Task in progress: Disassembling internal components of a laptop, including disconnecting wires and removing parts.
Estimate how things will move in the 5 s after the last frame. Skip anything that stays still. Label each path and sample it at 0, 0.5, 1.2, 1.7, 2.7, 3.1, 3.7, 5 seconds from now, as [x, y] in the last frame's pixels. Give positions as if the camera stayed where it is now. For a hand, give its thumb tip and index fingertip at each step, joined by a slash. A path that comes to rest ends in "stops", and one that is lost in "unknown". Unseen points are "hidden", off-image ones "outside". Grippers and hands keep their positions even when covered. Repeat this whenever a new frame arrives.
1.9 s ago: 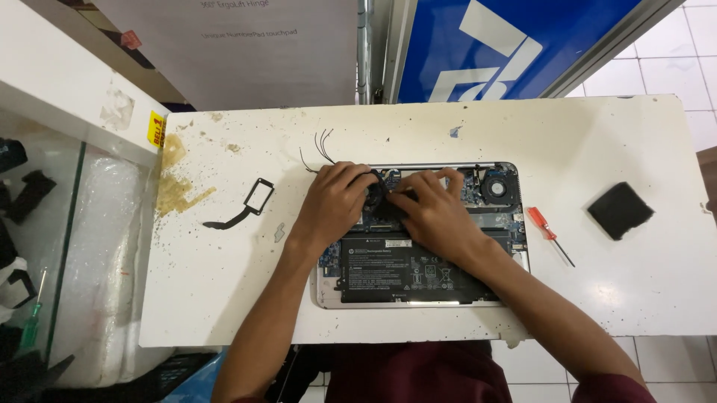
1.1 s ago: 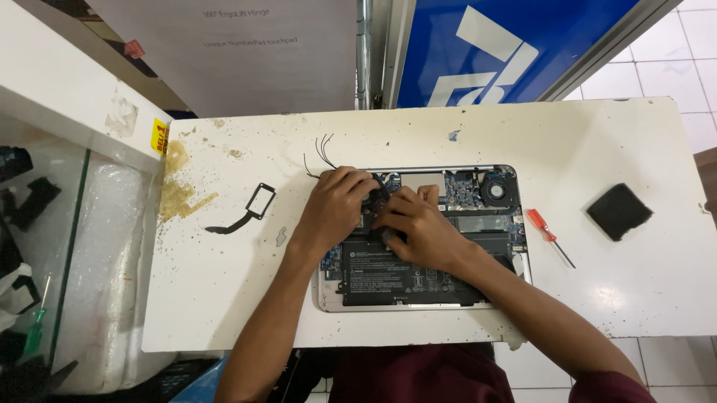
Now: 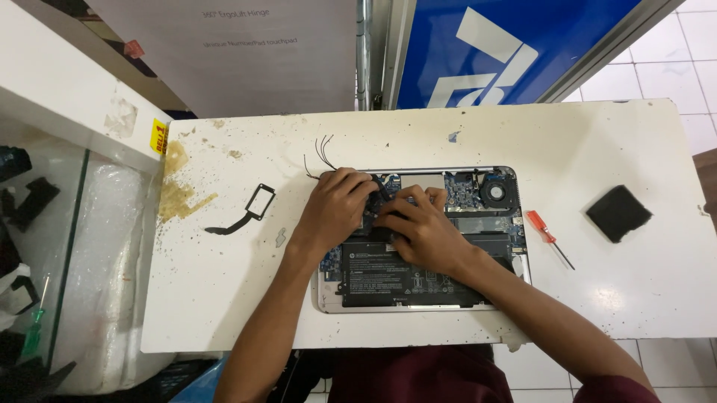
black cleaning sponge: [381, 232] [380, 230] [372, 250] [367, 263] [373, 242] [374, 242] [374, 242] [397, 205]
left hand: [365, 190]/[376, 189] [367, 192]/[376, 189] [367, 192]/[376, 190] [364, 194]/[374, 189] [360, 193]/[370, 192] [362, 194]/[371, 193] [364, 193]/[371, 194] [373, 202]/[382, 198]
right hand: [393, 229]/[381, 228] [394, 227]/[378, 225] [384, 245]/[369, 245] [372, 257]/[368, 262] [383, 232]/[373, 233] [381, 233]/[369, 233] [383, 238]/[370, 231] [401, 201]/[389, 197]

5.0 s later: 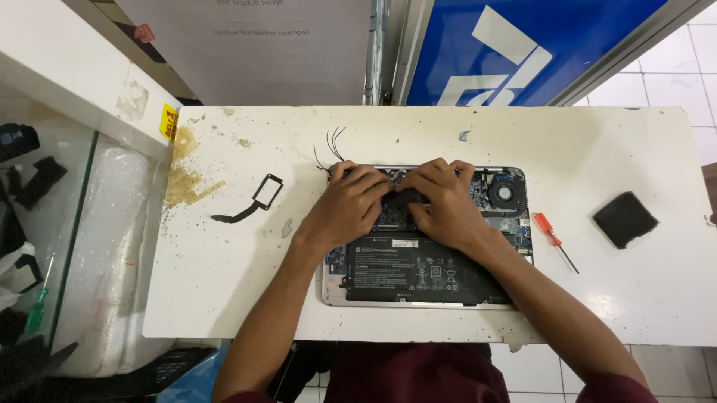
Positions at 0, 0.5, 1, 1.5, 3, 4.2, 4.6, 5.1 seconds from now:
black cleaning sponge: [408, 199] [415, 190] [415, 192] [413, 194] [416, 196] [401, 194] [391, 194] [374, 189]
left hand: [384, 195]/[393, 192] [399, 213]/[396, 207] [405, 218]/[400, 214] [398, 207]/[396, 208] [399, 207]/[394, 208] [381, 191]/[386, 179] [354, 175]/[361, 171] [341, 171]/[349, 169]
right hand: [412, 196]/[400, 191] [422, 185]/[411, 184] [417, 191]/[409, 186] [416, 189]/[407, 188] [421, 193]/[409, 190] [413, 194]/[402, 191] [406, 190]/[390, 190] [388, 182]/[372, 181]

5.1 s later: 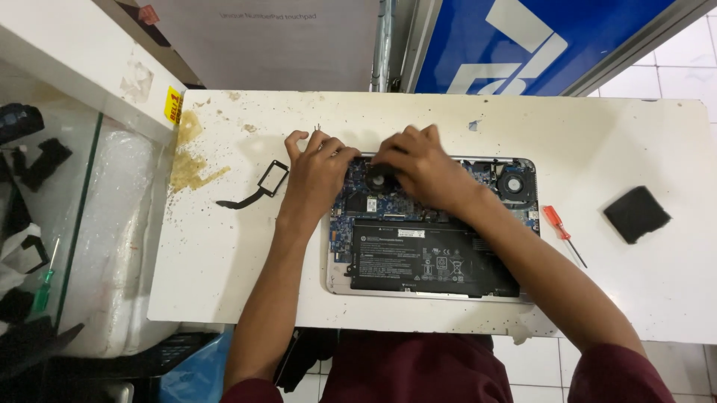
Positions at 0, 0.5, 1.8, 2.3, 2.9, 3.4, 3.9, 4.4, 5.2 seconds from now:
black cleaning sponge: [382, 176] [357, 179] [389, 234] [400, 228] [434, 179] [434, 157] [430, 155] [450, 171] [462, 167]
left hand: [348, 157]/[357, 155] [344, 159]/[350, 157] [379, 182]/[371, 169] [382, 188]/[376, 171] [397, 186]/[393, 169] [404, 183]/[392, 182] [398, 183]/[385, 185] stops
right hand: [396, 169]/[380, 167] [372, 187]/[353, 187] [403, 230]/[391, 217] [411, 231]/[400, 216] [436, 191]/[437, 168] [437, 167]/[433, 154] [432, 160]/[427, 145] [449, 179]/[446, 168] [462, 172]/[460, 157]

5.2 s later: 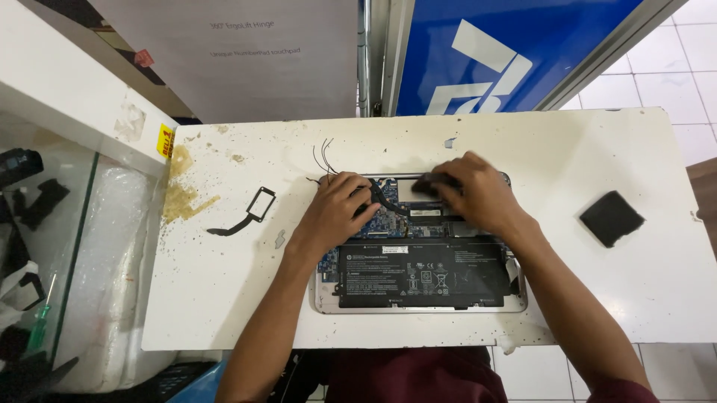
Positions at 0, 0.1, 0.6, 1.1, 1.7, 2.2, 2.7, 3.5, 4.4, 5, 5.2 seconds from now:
black cleaning sponge: [434, 185] [436, 171] [433, 191] [442, 176] [460, 169] [431, 213] [448, 190] [472, 183] [468, 187] [509, 190] [522, 188]
right hand: [434, 189]/[431, 176] [435, 182]/[432, 169] [437, 190]/[434, 177] [438, 185]/[441, 171] [454, 185]/[459, 169] [431, 217]/[430, 206] [447, 200]/[447, 183] [470, 197]/[471, 182] [472, 189]/[475, 180] [510, 201]/[523, 201] [520, 199]/[523, 195]

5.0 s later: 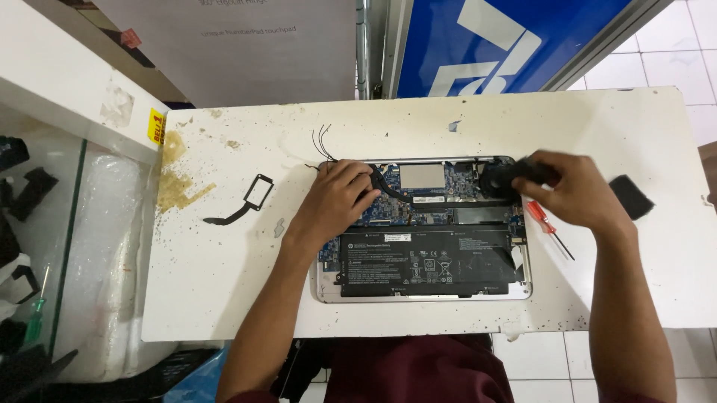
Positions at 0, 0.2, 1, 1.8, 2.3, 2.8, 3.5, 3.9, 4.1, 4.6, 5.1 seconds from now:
black cleaning sponge: [516, 175] [530, 173] [487, 222] [457, 226] [403, 241] [402, 250] [383, 248] [385, 249] [374, 268] [344, 263] [346, 262]
left hand: [376, 193]/[371, 183] [376, 192]/[370, 186] [377, 191]/[364, 194] [376, 191]/[366, 194] [381, 184]/[365, 190] stops
right hand: [517, 186]/[530, 187] [527, 185]/[530, 180] [475, 227]/[481, 216] [449, 229]/[449, 221] [391, 242]/[399, 232] [387, 257]/[388, 244] [391, 246]/[378, 241] [389, 243]/[369, 240] [373, 262]/[359, 253] [347, 259]/[333, 258] [351, 262]/[337, 258]

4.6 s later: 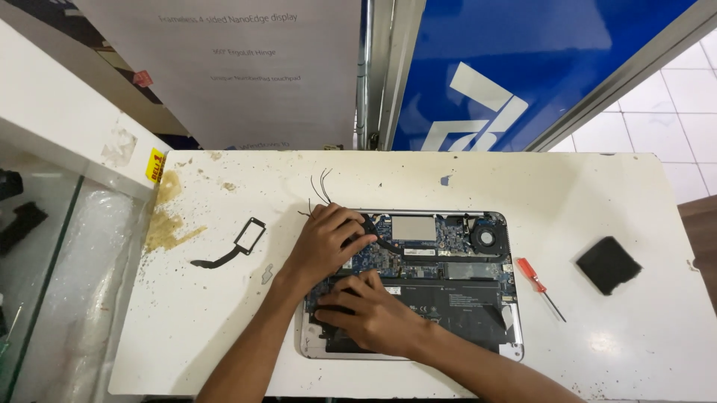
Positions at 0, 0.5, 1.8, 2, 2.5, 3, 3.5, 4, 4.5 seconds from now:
black cleaning sponge: [329, 320] [332, 320] [354, 290] [357, 281] [361, 277] [376, 270] [377, 272] [382, 270] [377, 275]
right hand: [332, 315]/[319, 315] [337, 320]/[322, 315] [363, 285]/[340, 276] [371, 280]/[348, 269] [378, 277]/[356, 262] [378, 271]/[369, 262] [380, 271]/[372, 266] [388, 268]/[375, 265] [386, 272]/[369, 270]

